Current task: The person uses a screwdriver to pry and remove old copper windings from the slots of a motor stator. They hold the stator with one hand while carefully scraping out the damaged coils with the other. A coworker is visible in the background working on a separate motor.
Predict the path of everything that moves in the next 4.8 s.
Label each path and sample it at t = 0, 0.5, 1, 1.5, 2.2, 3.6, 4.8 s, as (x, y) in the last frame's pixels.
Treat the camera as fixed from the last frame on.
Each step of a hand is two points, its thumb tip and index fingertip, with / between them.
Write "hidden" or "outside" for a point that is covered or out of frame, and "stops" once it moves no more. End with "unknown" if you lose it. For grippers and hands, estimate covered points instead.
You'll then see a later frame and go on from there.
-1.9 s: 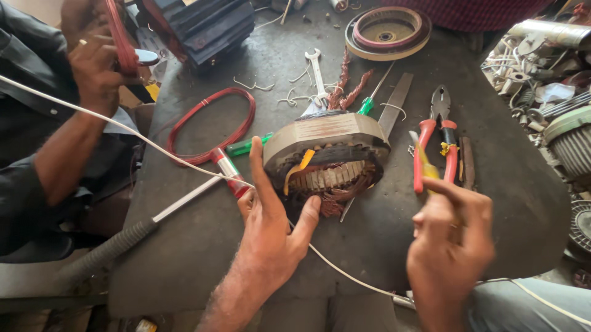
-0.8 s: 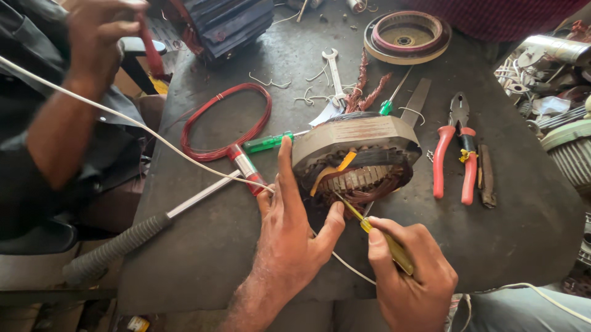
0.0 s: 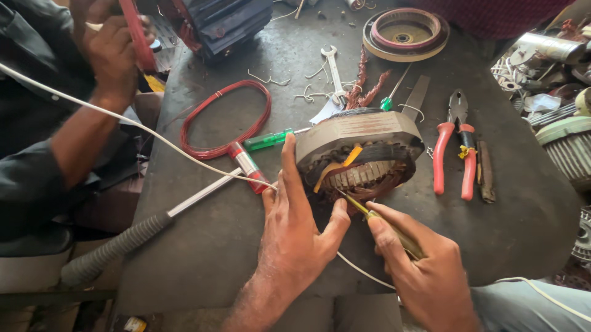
motor stator with old copper windings: (358, 154) (360, 151) (359, 152) (360, 153) (362, 152) (358, 156) (348, 160)
left hand: (342, 206)/(284, 138) (345, 205)/(286, 136) (341, 206)/(283, 137) (342, 206)/(285, 137) (345, 205)/(285, 137) (339, 210)/(282, 142) (335, 215)/(278, 149)
right hand: (375, 226)/(375, 206) (369, 226)/(374, 209) (369, 221)/(373, 211) (367, 223)/(376, 211) (371, 236)/(358, 222) (366, 228)/(365, 210) (363, 232)/(368, 221)

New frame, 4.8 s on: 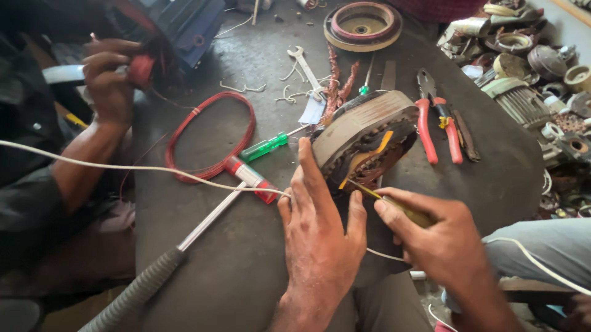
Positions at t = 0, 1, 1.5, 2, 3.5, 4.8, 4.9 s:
motor stator with old copper windings: (364, 141) (364, 130) (367, 130) (366, 132) (382, 124) (378, 122) (377, 123)
yellow-handled screwdriver: (390, 203) (383, 192) (385, 194) (368, 202) (381, 196) (371, 202) (374, 202)
left hand: (359, 195)/(297, 143) (363, 191)/(299, 138) (364, 190)/(301, 136) (360, 192)/(303, 137) (395, 113)/(350, 67) (395, 107)/(352, 81) (394, 108)/(352, 81)
right hand: (380, 207)/(379, 197) (379, 199)/(371, 185) (380, 193)/(369, 183) (384, 196)/(363, 189) (375, 196)/(371, 220) (367, 212)/(368, 191) (366, 205)/(370, 186)

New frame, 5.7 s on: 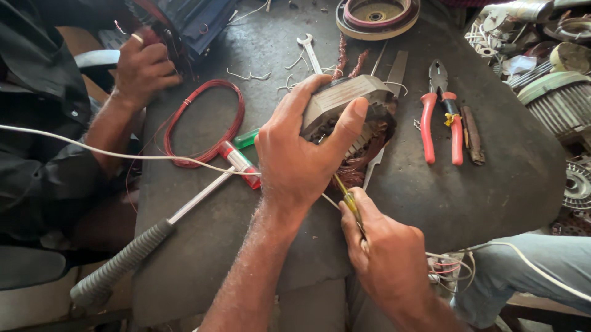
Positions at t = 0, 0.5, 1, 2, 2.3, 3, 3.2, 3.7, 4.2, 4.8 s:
motor stator with old copper windings: (349, 118) (348, 118) (359, 125) (356, 113) (352, 123) (329, 113) (337, 125) (329, 121) (329, 133) (317, 131)
yellow-handled screwdriver: (351, 203) (357, 203) (361, 204) (400, 235) (422, 227) (450, 208) (461, 169) (383, 101) (390, 130) (375, 170)
left hand: (361, 105)/(327, 77) (360, 105)/(326, 77) (374, 119)/(339, 80) (458, 106)/(421, 88) (446, 125)/(407, 130) (363, 123)/(346, 56) (348, 137)/(363, 75) (343, 135)/(356, 72) (342, 147)/(360, 85) (338, 135)/(347, 79)
right hand: (342, 210)/(351, 190) (370, 202)/(341, 198) (376, 208)/(347, 210) (407, 240)/(408, 220) (413, 231)/(413, 210) (447, 240)/(439, 219) (418, 201)/(444, 165) (338, 154)/(375, 103) (375, 166)/(370, 119) (377, 187)/(380, 158)

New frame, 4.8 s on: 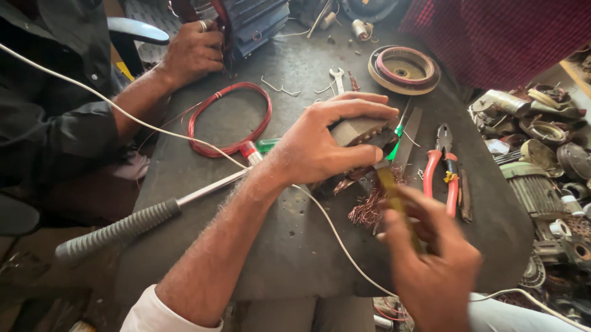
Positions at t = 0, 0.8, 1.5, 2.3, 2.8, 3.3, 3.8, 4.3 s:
motor stator with old copper windings: (354, 149) (365, 143) (360, 138) (348, 143) (349, 143) (351, 142) (355, 141) (356, 139)
yellow-handled screwdriver: (393, 196) (380, 210) (383, 207) (366, 208) (368, 211) (371, 212) (377, 201) (374, 208)
left hand: (373, 158)/(391, 114) (376, 155)/(391, 109) (368, 147)/(357, 105) (358, 149)/(359, 106) (362, 149)/(361, 104) stops
right hand: (392, 210)/(399, 186) (374, 213)/(380, 196) (375, 204)/(390, 194) (361, 211)/(367, 191) (360, 214)/(367, 195) (364, 212)/(369, 194) (372, 204)/(383, 187) (370, 208)/(376, 193)

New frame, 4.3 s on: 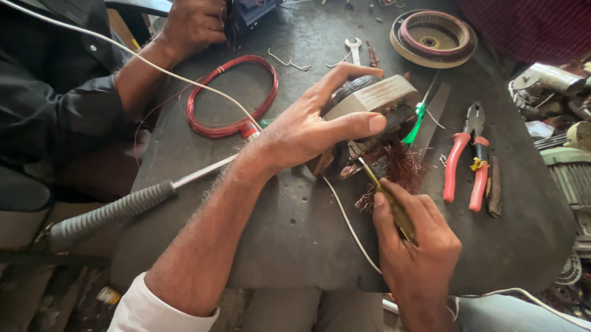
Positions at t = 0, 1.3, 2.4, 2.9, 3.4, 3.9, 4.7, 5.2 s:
yellow-handled screwdriver: (385, 196) (372, 199) (387, 202) (389, 209) (389, 205) (391, 197) (394, 195) (398, 188)
left hand: (377, 125)/(379, 78) (380, 129)/(382, 82) (381, 128)/(384, 81) (382, 126)/(384, 80) (384, 118)/(378, 94) (381, 120)/(377, 98) (378, 119)/(379, 96) (372, 108)/(366, 70)
right hand: (380, 196)/(388, 180) (365, 199)/(375, 185) (389, 192)/(384, 183) (387, 199)/(387, 187) (387, 197)/(388, 184) (383, 192)/(395, 183) (392, 187)/(388, 185) (397, 180)/(394, 178)

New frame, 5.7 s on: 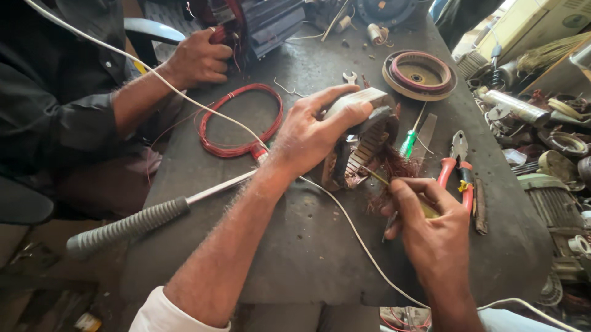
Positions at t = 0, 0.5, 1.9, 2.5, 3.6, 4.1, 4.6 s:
motor stator with old copper windings: (358, 136) (360, 137) (375, 139) (365, 143) stops
yellow-handled screwdriver: (401, 192) (389, 194) (379, 211) (389, 212) stops
left hand: (362, 110)/(358, 91) (364, 113)/(360, 92) (386, 140)/(380, 104) (381, 139)/(373, 102) stops
right hand: (395, 185)/(391, 184) (380, 197)/(385, 183) (380, 208)/(383, 206) (384, 205)/(387, 197) stops

